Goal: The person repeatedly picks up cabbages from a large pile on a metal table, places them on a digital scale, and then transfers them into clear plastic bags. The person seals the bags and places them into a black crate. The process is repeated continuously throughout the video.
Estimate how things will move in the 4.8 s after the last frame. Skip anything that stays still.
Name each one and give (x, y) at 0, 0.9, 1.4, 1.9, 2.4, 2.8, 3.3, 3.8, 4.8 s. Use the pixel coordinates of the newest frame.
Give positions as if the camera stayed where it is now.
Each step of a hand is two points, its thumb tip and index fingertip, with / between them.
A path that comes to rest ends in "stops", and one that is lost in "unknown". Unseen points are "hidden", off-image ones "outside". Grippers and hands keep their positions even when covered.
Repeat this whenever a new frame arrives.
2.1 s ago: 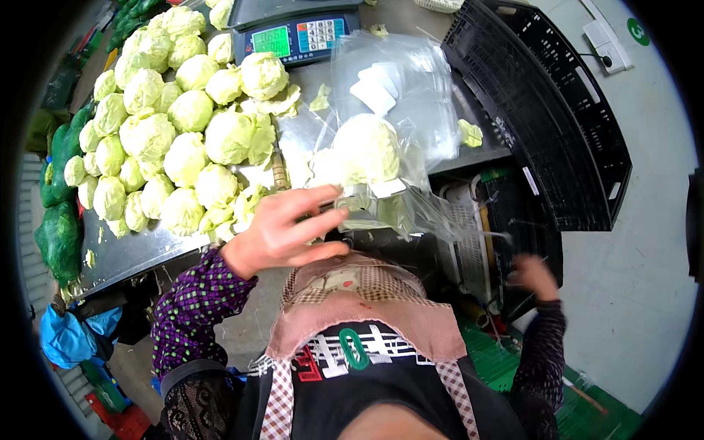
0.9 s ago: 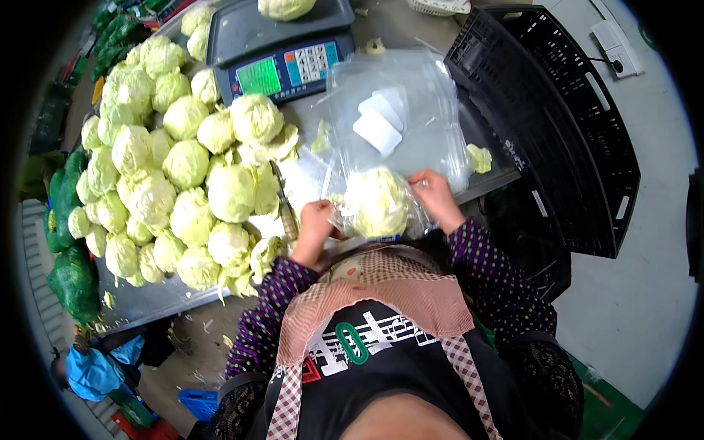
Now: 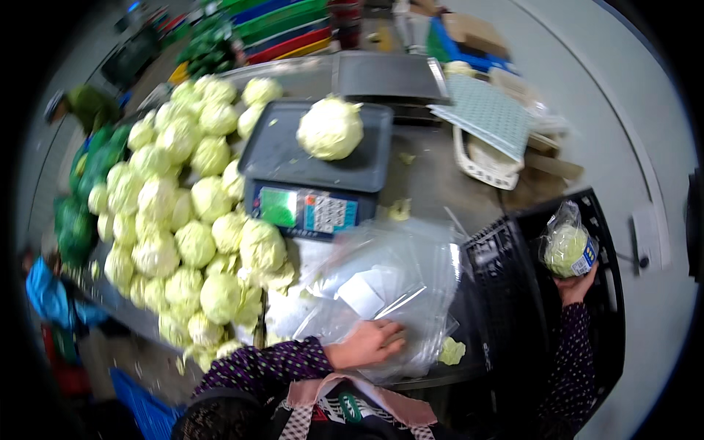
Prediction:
pale green cabbage: (568, 250) (548, 244) stops
clear plastic bag: (569, 236) (551, 245) stops
pale green cabbage: (330, 129) (350, 141) (466, 383) (401, 359) (384, 348) (378, 333) (347, 365) (329, 387) (332, 354)
clear plastic bag: (380, 297) (361, 304) (377, 306) (367, 299) (371, 333) (369, 333) (345, 373) (313, 433) (335, 401)
left hand: (402, 347)/(401, 331) (383, 345)/(387, 331) (372, 354)/(378, 346) (351, 345)/(365, 335) (363, 383)/(404, 368) (341, 388)/(354, 377) (292, 385)/(281, 381) outside (308, 403)/(312, 380)
right hand: (597, 257)/(576, 244) (360, 121)/(351, 122) (504, 386)/(479, 358) (435, 354)/(412, 338) (388, 377)/(414, 346) (420, 327)/(432, 325) (432, 365)/(432, 362) outside (359, 394)/(357, 383)

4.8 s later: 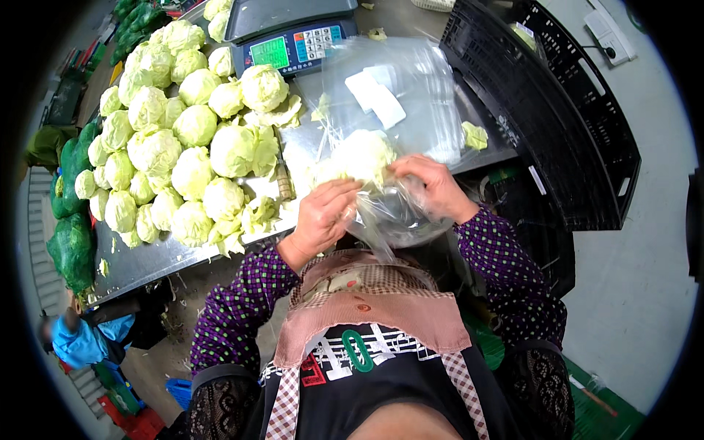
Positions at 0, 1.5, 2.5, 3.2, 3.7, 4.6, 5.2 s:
pale green cabbage: (364, 156) (539, 29) hidden hidden hidden hidden hidden
clear plastic bag: (385, 198) (533, 25) hidden hidden hidden hidden hidden
pale green cabbage: (156, 152) (156, 152) (168, 136) (223, 40) (280, 1) outside (454, 174)
pale green cabbage: (264, 88) (264, 88) (264, 88) (264, 88) (264, 88) (232, 22) (252, 9)
left hand: (357, 206)/(353, 175) (492, 74)/(490, 58) (155, 142)/(146, 157) (193, 44)/(204, 44) (291, 39)/(247, 23) (244, 16)/(213, 18) (391, 158)/(394, 130)
right hand: (408, 178)/(401, 165) (540, 24)/(532, 24) (441, 69)/(436, 61) (427, 159)/(425, 156) (411, 161)/(411, 154) outside (497, 146)/(446, 140)

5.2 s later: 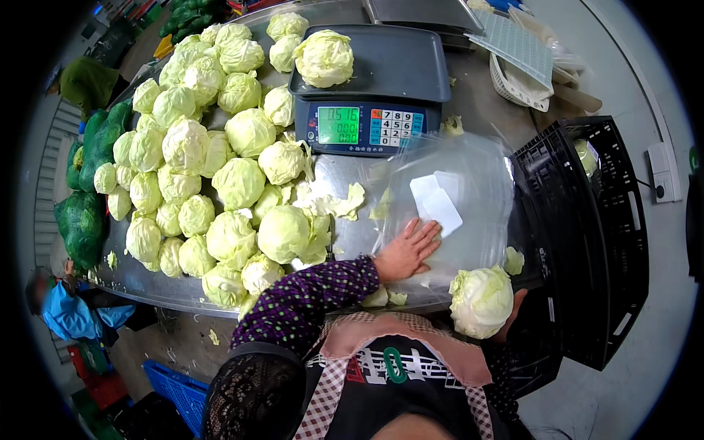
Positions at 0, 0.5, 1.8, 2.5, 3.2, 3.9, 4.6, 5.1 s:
pale green cabbage: (481, 301) (478, 315) (468, 284) (441, 261) (425, 258) (392, 311) (415, 331) (400, 310)
clear plastic bag: (445, 209) (442, 213) (437, 223) (429, 238) (431, 246) (408, 351) (416, 374) (400, 297)
left hand: (429, 268)/(439, 241) (436, 259)/(440, 247) (423, 273)/(426, 271) (451, 300)/(481, 276) (416, 286)/(400, 284) (368, 375)/(359, 374) (352, 377)/(365, 374) (352, 281)/(362, 288)
right hand: (527, 289)/(485, 270) (517, 302)/(479, 288) (500, 263)/(466, 260) (472, 282)/(472, 259) (485, 218)/(488, 224) (468, 340)/(476, 331) (482, 384)/(484, 373) (444, 306)/(434, 298)

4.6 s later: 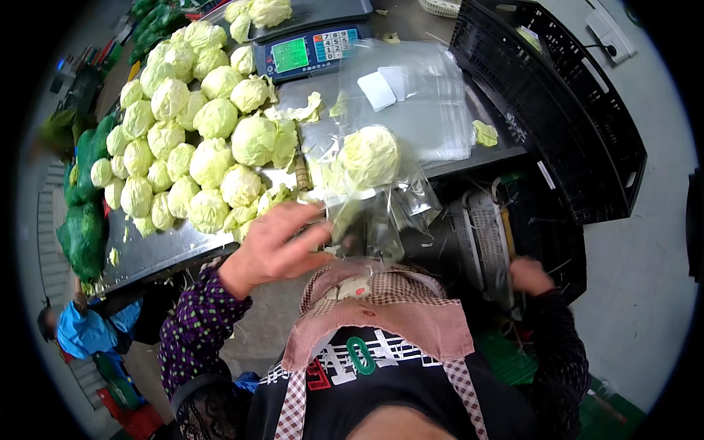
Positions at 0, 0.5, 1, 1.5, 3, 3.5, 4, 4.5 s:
pale green cabbage: (370, 156) (356, 154) (358, 151) (362, 140) hidden hidden hidden hidden
clear plastic bag: (380, 192) (363, 164) (351, 166) (353, 148) hidden hidden hidden hidden
pale green cabbage: (269, 10) (269, 10) (269, 10) (269, 10) (269, 10) (334, 19) (436, 162) (418, 143)
left hand: (325, 247)/(324, 212) (312, 158)/(327, 170) (310, 162)/(309, 180) (331, 176)/(331, 158) (417, 159)/(415, 142) (411, 165)/(409, 156) (395, 132)/(395, 129) (389, 143)/(411, 110)
right hand: (497, 268)/(495, 254) (417, 176)/(406, 172) (399, 138)/(401, 146) (376, 136)/(375, 121) outside outside/(336, 7) (465, 137)/(432, 138) (438, 131)/(437, 122)

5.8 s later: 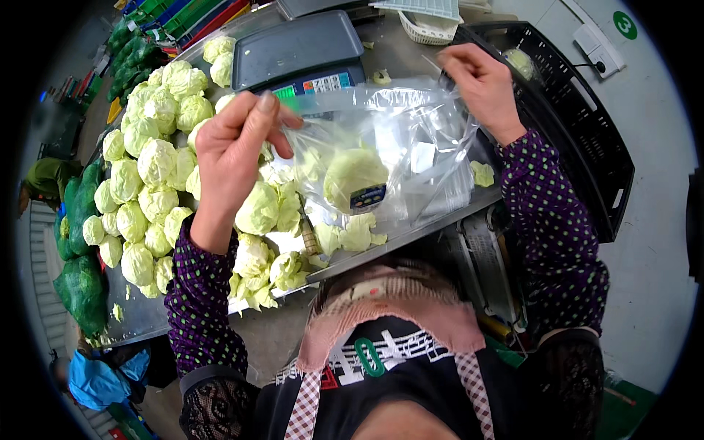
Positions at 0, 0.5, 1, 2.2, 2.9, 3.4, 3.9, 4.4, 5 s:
pale green cabbage: (355, 180) (330, 216) (360, 246) (350, 247) (349, 242) (348, 238) (337, 230) (345, 236) (502, 60)
clear plastic bag: (374, 148) (344, 225) (379, 263) (381, 278) (373, 278) (351, 226) (349, 222) (350, 249) (485, 71)
left hand: (282, 108)/(291, 133) (342, 276)/(326, 279) (368, 332)/(365, 330) (362, 333)/(364, 330) (340, 333)/(332, 317) (308, 242)/(326, 248) (292, 243)/(308, 245) (313, 259)/(308, 251) (471, 154)/(472, 115)
right hand: (448, 59)/(447, 59) (389, 241)/(371, 211) (391, 332)/(389, 319) (451, 325)/(449, 315) (493, 309)/(502, 303) (394, 228)/(384, 229) (373, 163)/(378, 173) (376, 220)/(371, 211) (515, 77)/(503, 70)

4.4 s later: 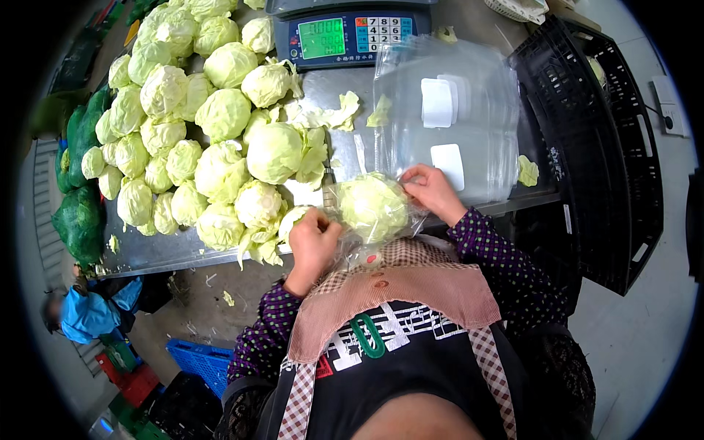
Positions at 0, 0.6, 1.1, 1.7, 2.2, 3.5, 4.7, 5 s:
pale green cabbage: (374, 207) (602, 79) hidden hidden hidden hidden hidden hidden
clear plastic bag: (372, 214) (576, 70) hidden hidden hidden hidden hidden hidden
pale green cabbage: (164, 90) (164, 90) (164, 90) (190, 58) outside stops
pale green cabbage: (151, 63) (151, 63) (151, 63) (151, 63) (151, 63) (431, 119) (493, 238) (489, 233)
left hand: (330, 220)/(325, 211) (544, 167)/(554, 120) (330, 98)/(288, 87) (219, 53)/(168, 65) outside (392, 121)/(345, 45) (440, 170)/(447, 150) (451, 177)/(452, 167)
right hand: (407, 188)/(402, 176) (602, 96)/(588, 80) (618, 108)/(618, 111) (604, 84)/(606, 90) (608, 95)/(610, 102) (495, 88)/(441, 85) (530, 218)/(492, 206) (527, 210)/(493, 200)

